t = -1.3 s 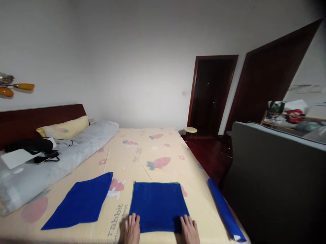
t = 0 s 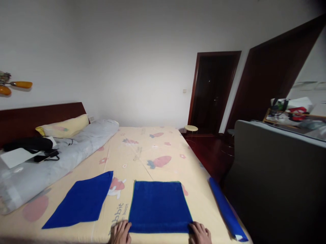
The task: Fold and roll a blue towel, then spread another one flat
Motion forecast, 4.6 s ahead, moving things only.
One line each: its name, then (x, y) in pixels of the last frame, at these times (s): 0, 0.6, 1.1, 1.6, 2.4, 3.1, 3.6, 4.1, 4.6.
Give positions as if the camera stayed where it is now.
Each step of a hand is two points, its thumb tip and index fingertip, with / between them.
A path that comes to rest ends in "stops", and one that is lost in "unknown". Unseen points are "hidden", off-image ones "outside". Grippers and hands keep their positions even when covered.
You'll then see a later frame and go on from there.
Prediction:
left hand: (125, 235)/(131, 224) (123, 232)/(131, 227) (124, 232)/(127, 229) (125, 221)/(129, 213) (151, 222)/(154, 214) unknown

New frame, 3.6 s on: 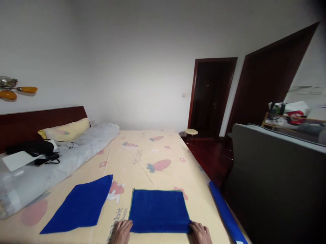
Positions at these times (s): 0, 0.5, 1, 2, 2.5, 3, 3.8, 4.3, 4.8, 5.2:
blue towel with green trim: (159, 211) (159, 217) (159, 213) (158, 214) (158, 214) (158, 221) (159, 216) (159, 218) (157, 220) (157, 215)
left hand: (124, 233)/(134, 225) (122, 233)/(125, 229) (127, 218)/(130, 211) (124, 232)/(132, 219) (122, 230)/(130, 226) (124, 221)/(127, 220) (154, 236)/(158, 220) (126, 232)/(134, 217) (125, 223)/(129, 217) (125, 220)/(128, 211)
right hand: (195, 233)/(188, 226) (193, 232)/(192, 233) (191, 220)/(188, 218) (189, 233)/(184, 222) (192, 230)/(184, 222) (191, 224)/(188, 220) (165, 231)/(161, 220) (190, 229)/(185, 218) (188, 221)/(187, 221) (189, 217)/(185, 211)

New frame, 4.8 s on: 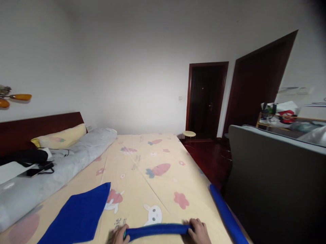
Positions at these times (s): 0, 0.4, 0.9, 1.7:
left hand: (124, 235)/(128, 228) (124, 231)/(127, 221) (153, 240)/(160, 220) (125, 239)/(134, 224)
right hand: (191, 229)/(189, 228) (191, 224)/(187, 218) (163, 232)/(157, 224) (186, 226)/(181, 217)

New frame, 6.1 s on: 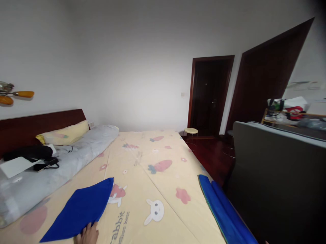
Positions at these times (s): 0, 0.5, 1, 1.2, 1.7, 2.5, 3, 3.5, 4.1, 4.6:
large blue towel: (83, 209) (83, 206) (99, 211) (134, 216) (141, 220) (148, 225) (159, 220) (160, 201) (160, 213) (160, 208)
left hand: (92, 231)/(97, 224) (84, 208)/(84, 207) (128, 199)/(128, 200) (162, 213)/(161, 219) (170, 240)/outside (170, 218)/(164, 223) (139, 206)/(139, 211) (139, 196)/(137, 199) (142, 185)/(141, 188) (128, 223)/(128, 214)

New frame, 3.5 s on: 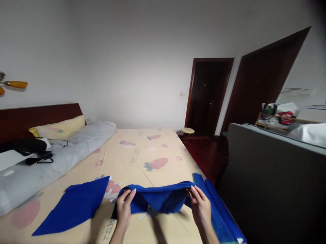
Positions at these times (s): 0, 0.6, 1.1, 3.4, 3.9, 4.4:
large blue towel: (155, 197) (155, 209) (154, 204) hidden (152, 208) (152, 198)
left hand: (135, 192)/(133, 195) (138, 182)/(137, 184) (123, 218)/(123, 209) unknown

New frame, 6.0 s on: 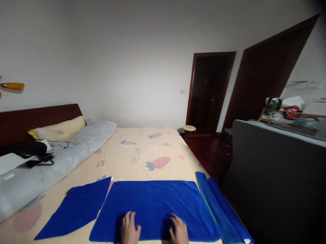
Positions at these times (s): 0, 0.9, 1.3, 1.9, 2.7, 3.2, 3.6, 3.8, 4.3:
left hand: (133, 226)/(134, 214) (119, 228)/(119, 215) (150, 227)/(152, 209) (119, 227)/(119, 210) unknown
right hand: (171, 227)/(168, 218) (187, 233)/(186, 223) (166, 222)/(164, 211) (185, 224)/(185, 213) unknown

